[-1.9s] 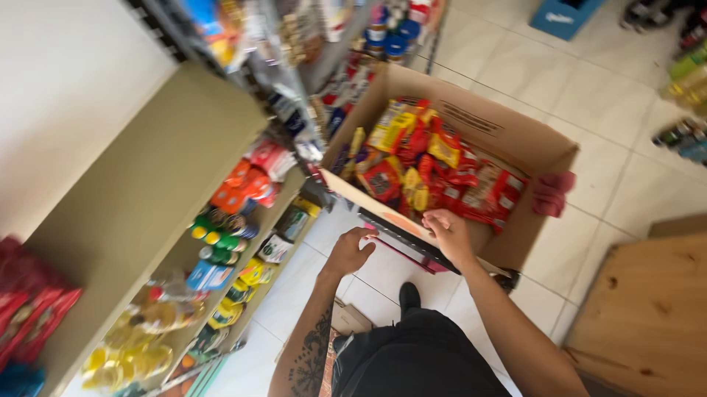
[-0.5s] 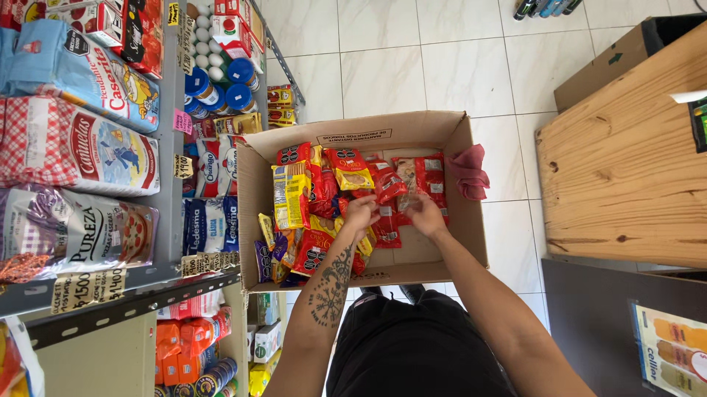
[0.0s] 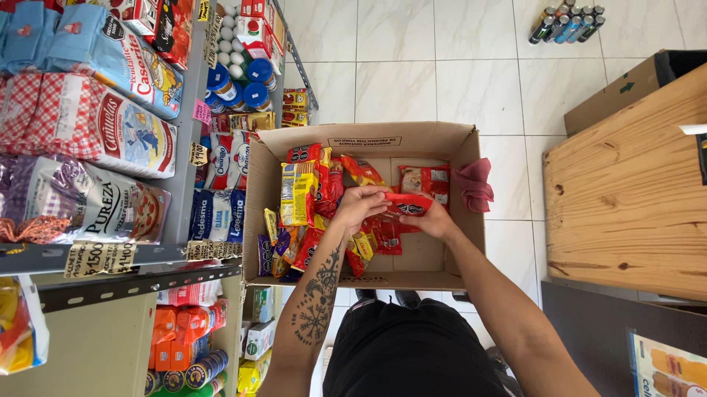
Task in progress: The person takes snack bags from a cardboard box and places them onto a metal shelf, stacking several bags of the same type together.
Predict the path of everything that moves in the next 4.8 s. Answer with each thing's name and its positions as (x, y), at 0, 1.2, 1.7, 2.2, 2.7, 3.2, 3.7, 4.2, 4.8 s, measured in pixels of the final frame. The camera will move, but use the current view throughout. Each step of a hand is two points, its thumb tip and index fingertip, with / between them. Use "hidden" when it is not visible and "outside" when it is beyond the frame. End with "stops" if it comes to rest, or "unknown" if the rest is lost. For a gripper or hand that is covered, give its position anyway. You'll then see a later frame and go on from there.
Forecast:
red Terrabusi cookie bag: (407, 204) (258, 336) outside outside outside outside outside outside outside
left hand: (385, 196)/(387, 188) (265, 361)/(248, 349) outside outside outside outside outside outside outside
right hand: (398, 220)/(405, 189) (264, 335)/(248, 304) outside outside outside outside outside outside outside

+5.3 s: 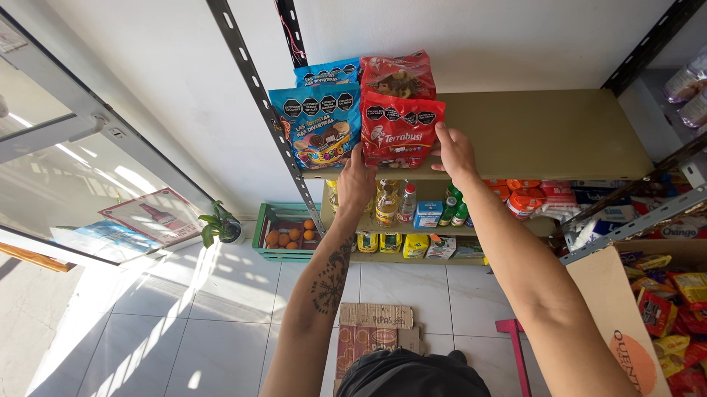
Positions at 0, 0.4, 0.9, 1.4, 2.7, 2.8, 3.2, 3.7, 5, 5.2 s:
red Terrabusi cookie bag: (400, 131) (399, 130) (400, 129) (398, 129) (365, 140) stops
red Terrabusi cookie bag: hidden hidden hidden hidden (655, 390) (655, 390) (655, 390) (655, 390) outside outside
left hand: (375, 169)/(362, 144) (375, 169)/(361, 144) (379, 170)/(364, 144) (379, 174)/(365, 148) (641, 336)/(637, 325) (660, 358)/(656, 347) outside outside outside outside
right hand: (439, 119)/(435, 132) (444, 105)/(440, 119) (449, 104)/(446, 115) (430, 126)/(435, 109) outside outside outside outside outside outside

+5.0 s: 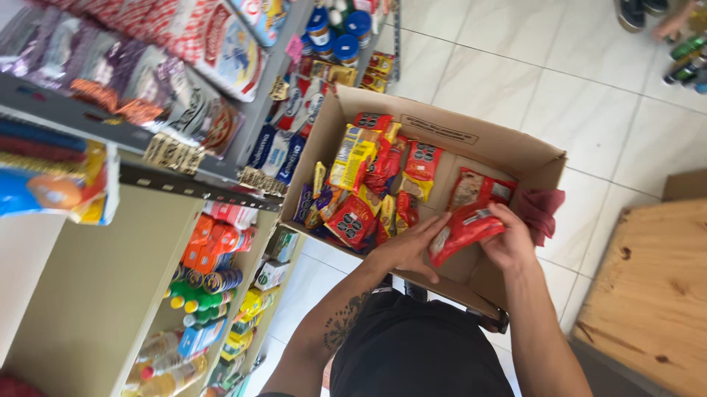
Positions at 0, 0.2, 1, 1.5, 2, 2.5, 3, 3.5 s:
red Terrabusi cookie bag: (468, 230) (449, 218) (418, 196) (416, 198) (402, 202) (369, 223) (241, 282) (107, 351)
left hand: (441, 287)/(447, 212) (446, 253)/(433, 206) (401, 177)/(397, 181) (412, 219)/(400, 188) (399, 222)/(385, 196) (372, 251)/(355, 221) (250, 313)/(221, 293) (103, 368)/(66, 367)
right hand: (483, 206)/(486, 209) (473, 193)/(476, 197) (424, 206)/(438, 189) (425, 213)/(433, 192) (411, 214)/(415, 197) (370, 234)/(371, 211) (247, 315)/(227, 278) (118, 371)/(101, 316)

